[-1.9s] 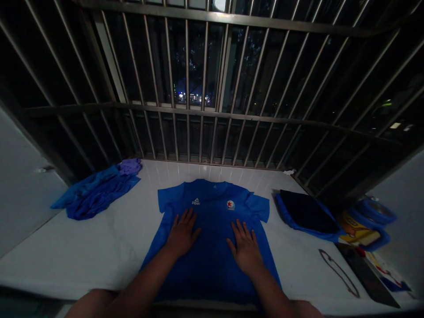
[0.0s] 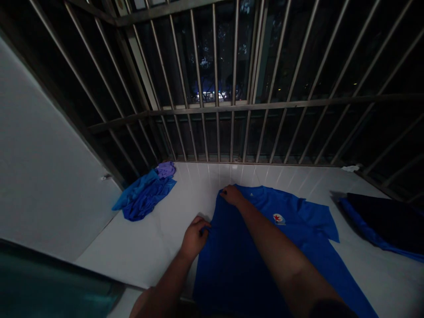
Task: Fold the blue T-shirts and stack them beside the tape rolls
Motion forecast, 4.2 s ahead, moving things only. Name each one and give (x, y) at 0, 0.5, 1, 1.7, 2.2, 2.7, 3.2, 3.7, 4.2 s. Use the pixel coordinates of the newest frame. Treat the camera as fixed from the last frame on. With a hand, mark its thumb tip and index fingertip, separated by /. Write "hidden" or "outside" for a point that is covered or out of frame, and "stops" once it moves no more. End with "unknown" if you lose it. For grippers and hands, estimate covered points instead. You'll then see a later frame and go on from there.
blue T-shirt with round chest badge: (265, 252) (266, 254) (260, 253) (258, 251) (255, 251) (255, 247) (256, 249) (260, 259) (260, 263)
left hand: (205, 230)/(212, 227) (206, 227)/(211, 230) (207, 225)/(210, 230) (208, 226)/(209, 230) (202, 207)/(203, 214) (214, 195)/(212, 199) (220, 188)/(215, 189) (212, 221)/(208, 221) (219, 209)/(215, 203)
right hand: (220, 193)/(223, 194) (222, 196)/(223, 194) (323, 221)/(335, 226) (308, 243)/(298, 231) (289, 206)/(292, 205) (291, 193)/(294, 196) (287, 187)/(288, 187) (325, 242)/(317, 240) (305, 221)/(306, 216)

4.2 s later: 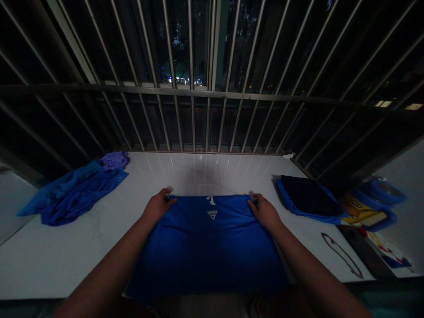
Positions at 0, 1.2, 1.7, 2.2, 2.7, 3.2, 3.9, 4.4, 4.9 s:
left hand: (174, 199)/(171, 193) (167, 183)/(169, 182) (161, 223)/(159, 217) (165, 231)/(165, 229) (166, 233)/(166, 235) (166, 232)/(164, 232) (165, 230)/(164, 231) (163, 227)/(163, 228) (173, 217)/(175, 206)
right hand: (249, 201)/(251, 197) (255, 198)/(250, 194) (261, 239)/(250, 234) (261, 221)/(261, 213) (260, 207)/(258, 202) (258, 232)/(257, 226) (259, 231)/(256, 227) (259, 232)/(257, 228) (245, 218)/(240, 195)

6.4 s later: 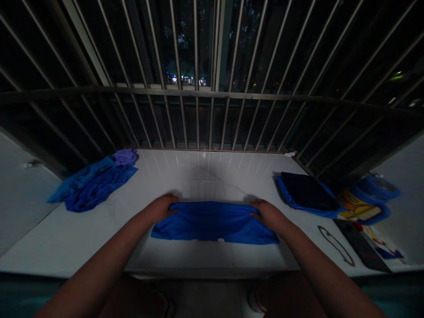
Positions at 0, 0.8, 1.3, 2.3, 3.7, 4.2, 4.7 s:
blue T-shirt with round chest badge: (214, 222) (216, 222) (218, 221) (210, 232) hidden (310, 194) (310, 194)
left hand: (176, 209)/(179, 207) (170, 226)/(172, 216) (154, 209)/(152, 210) (153, 210)/(153, 210) (155, 210)/(153, 211) (153, 210)/(153, 210) (115, 195)/(106, 187)
right hand: (251, 213)/(246, 209) (270, 223)/(272, 224) (264, 203)/(266, 204) (233, 254)/(223, 257) unknown

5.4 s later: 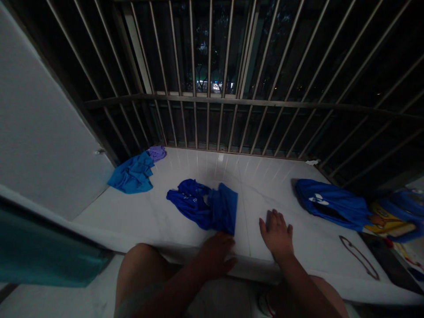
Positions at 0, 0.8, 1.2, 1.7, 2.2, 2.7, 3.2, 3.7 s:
dark blue Yantai Marathon T-shirt: (202, 205) (217, 226) (218, 225) (218, 212) (218, 212) (217, 211) (219, 212) (236, 234)
left hand: (233, 259)/(234, 243) (203, 238)/(213, 223) (203, 239)/(211, 228) (205, 211)/(210, 203) (206, 210)/(209, 204) (206, 211)/(209, 204) (190, 195)/(181, 192) (236, 251)/(234, 250)
right hand: (261, 221)/(268, 211) (247, 234)/(244, 225) (248, 234)/(244, 226) (247, 230)/(246, 223) (247, 230)/(245, 223) (248, 230)/(246, 223) (244, 232)/(243, 227) (228, 256)/(229, 239)

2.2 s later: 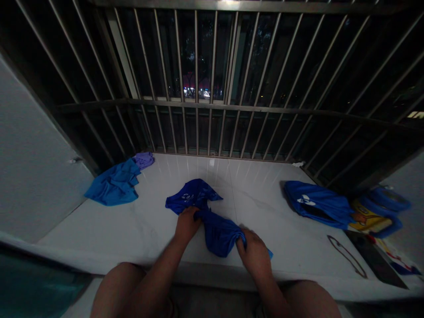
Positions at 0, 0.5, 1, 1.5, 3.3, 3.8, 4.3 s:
dark blue Yantai Marathon T-shirt: (209, 219) (208, 219) (210, 220) (228, 243) (202, 292) (192, 280) (207, 248)
left hand: (197, 218)/(200, 212) (197, 219)/(200, 212) (179, 203)/(169, 201) (228, 262)/(225, 261) unknown
right hand: (240, 237)/(238, 229) (240, 237)/(238, 229) (237, 240)/(235, 234) (220, 268)/(221, 248) (246, 279)/(227, 262) (266, 275)/(259, 257) (278, 212)/(274, 219)

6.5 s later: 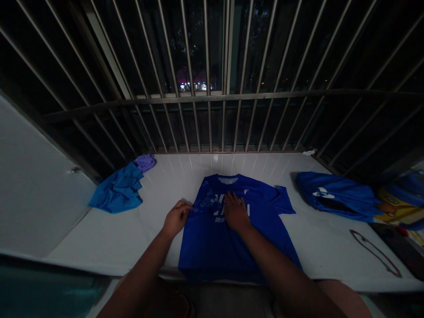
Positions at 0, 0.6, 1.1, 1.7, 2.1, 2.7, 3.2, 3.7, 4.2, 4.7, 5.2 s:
left hand: (188, 210)/(194, 209) (185, 214)/(195, 214) (186, 208)/(192, 207) (188, 207)/(191, 208) (188, 207)/(191, 208) (201, 195)/(203, 196) (257, 189)/(252, 186) (260, 185)/(266, 179) (234, 186)/(243, 179) (205, 184)/(203, 182) (204, 173)/(198, 175)
right hand: (226, 205)/(224, 195) (204, 179)/(206, 179) (216, 188)/(216, 187) (285, 194)/(288, 196) (258, 230)/(250, 218) (278, 215)/(281, 213) (283, 220)/(278, 214) (281, 217)/(279, 215) (245, 218)/(242, 205) (263, 187)/(265, 187) (268, 179)/(267, 179)

